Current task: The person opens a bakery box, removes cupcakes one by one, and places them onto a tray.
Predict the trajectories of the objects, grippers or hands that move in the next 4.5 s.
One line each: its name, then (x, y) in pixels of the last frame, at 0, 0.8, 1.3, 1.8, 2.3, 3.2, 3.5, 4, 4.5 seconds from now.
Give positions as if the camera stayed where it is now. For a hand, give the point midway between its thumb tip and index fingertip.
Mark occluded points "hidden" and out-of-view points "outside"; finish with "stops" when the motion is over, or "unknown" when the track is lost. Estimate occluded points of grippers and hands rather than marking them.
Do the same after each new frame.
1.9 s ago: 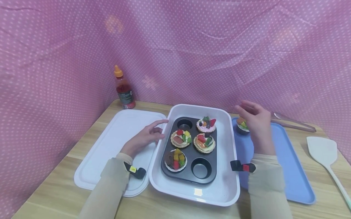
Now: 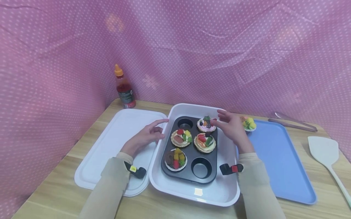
right hand: (212, 116) (208, 119) (207, 121) stops

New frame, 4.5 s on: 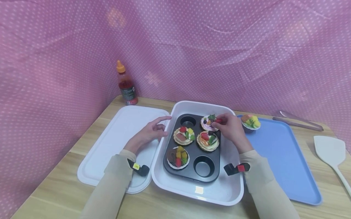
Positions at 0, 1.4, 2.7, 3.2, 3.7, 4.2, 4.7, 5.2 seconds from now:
right hand: (213, 122) (215, 118) (214, 118) (216, 117) stops

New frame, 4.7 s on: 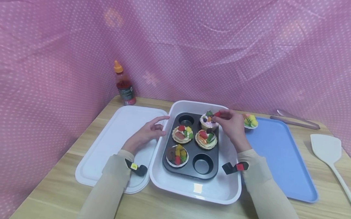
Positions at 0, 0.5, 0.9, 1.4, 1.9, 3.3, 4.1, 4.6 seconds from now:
pink-frosted berry cupcake: (209, 120) (209, 120) (210, 121) (209, 120) (209, 120) (210, 119) (215, 113) (229, 107)
right hand: (214, 115) (215, 115) (214, 115) (214, 115) (212, 115) (214, 114) (220, 108) (237, 101)

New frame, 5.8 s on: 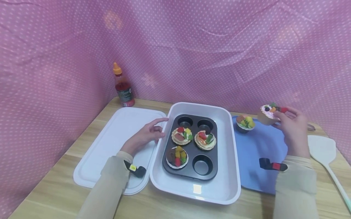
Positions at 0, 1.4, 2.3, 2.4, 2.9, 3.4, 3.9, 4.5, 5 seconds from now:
pink-frosted berry cupcake: (270, 114) (272, 125) (272, 129) stops
right hand: (276, 110) (272, 122) (276, 126) (276, 126) (274, 125) (283, 124) (291, 118) (280, 109) (271, 104)

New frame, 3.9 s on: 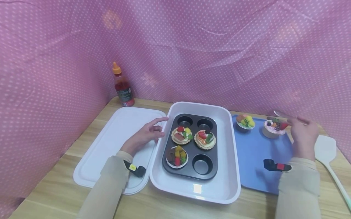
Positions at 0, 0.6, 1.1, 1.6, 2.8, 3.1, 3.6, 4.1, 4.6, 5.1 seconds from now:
right hand: (291, 117) (280, 108) (271, 104) (258, 101) (233, 102) (228, 104) (223, 107) (219, 108) (208, 112) (203, 117)

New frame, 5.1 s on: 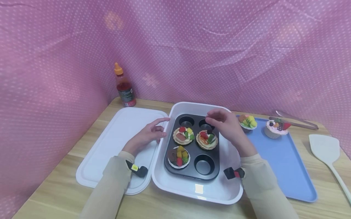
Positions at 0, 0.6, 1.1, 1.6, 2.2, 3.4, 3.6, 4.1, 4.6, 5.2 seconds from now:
right hand: (205, 117) (203, 120) (201, 124) (198, 129) (198, 135) stops

